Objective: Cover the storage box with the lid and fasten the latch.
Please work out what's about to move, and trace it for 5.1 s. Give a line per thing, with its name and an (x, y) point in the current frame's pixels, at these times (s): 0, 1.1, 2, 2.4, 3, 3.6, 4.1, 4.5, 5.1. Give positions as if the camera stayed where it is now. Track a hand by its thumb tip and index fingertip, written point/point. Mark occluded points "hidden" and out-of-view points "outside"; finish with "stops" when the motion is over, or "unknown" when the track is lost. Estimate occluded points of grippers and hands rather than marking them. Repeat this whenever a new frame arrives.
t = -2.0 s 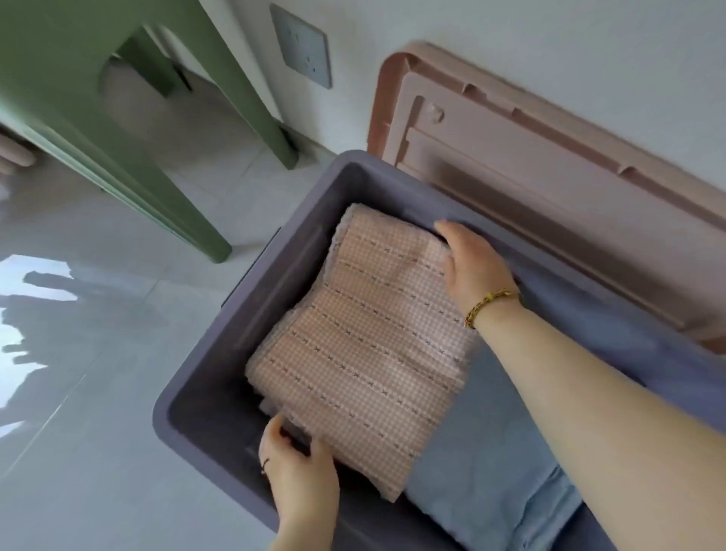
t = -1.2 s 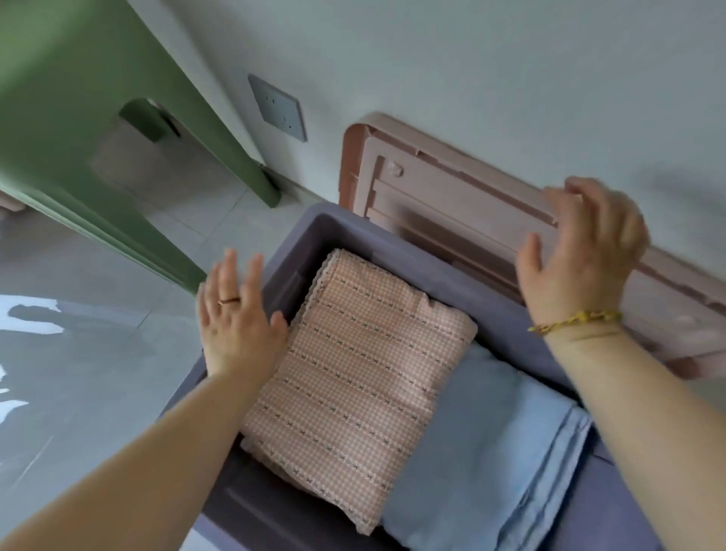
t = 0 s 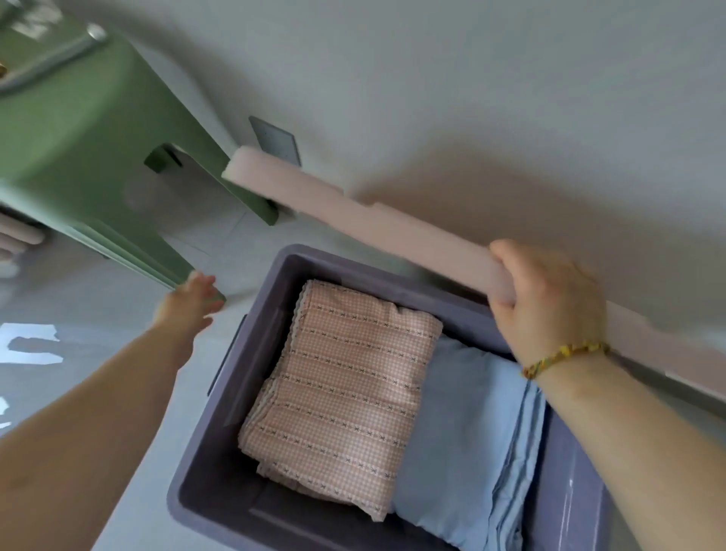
pink storage box lid: (476, 267) (426, 411) (427, 419) (428, 378) (435, 327) (434, 326) (431, 326) (429, 328) (413, 313)
left hand: (204, 270)/(218, 274) (183, 490)/(187, 433) (188, 467)/(183, 449) (202, 389)/(200, 376) (257, 284)/(245, 270) (253, 282)/(242, 272) (248, 281)/(238, 280) (256, 284)/(239, 253) (440, 419)/(457, 338)
right hand: (506, 288)/(492, 258) outside outside/(275, 496) (272, 511)/(272, 434) (302, 393)/(291, 371) (287, 412)/(310, 375) (290, 405)/(303, 379) (292, 410)/(304, 383) (577, 423)/(631, 429)

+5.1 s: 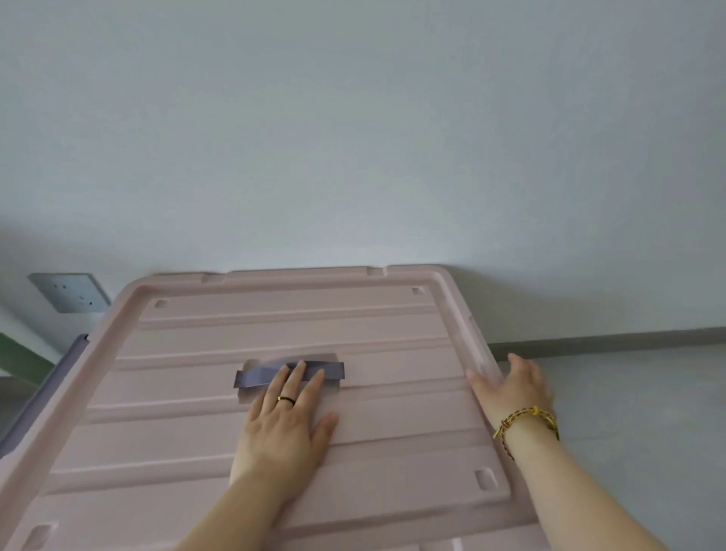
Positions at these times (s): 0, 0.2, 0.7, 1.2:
right hand: (464, 367)/(504, 348) (465, 362)/(495, 372) (480, 361)/(504, 376) (486, 356)/(505, 355)

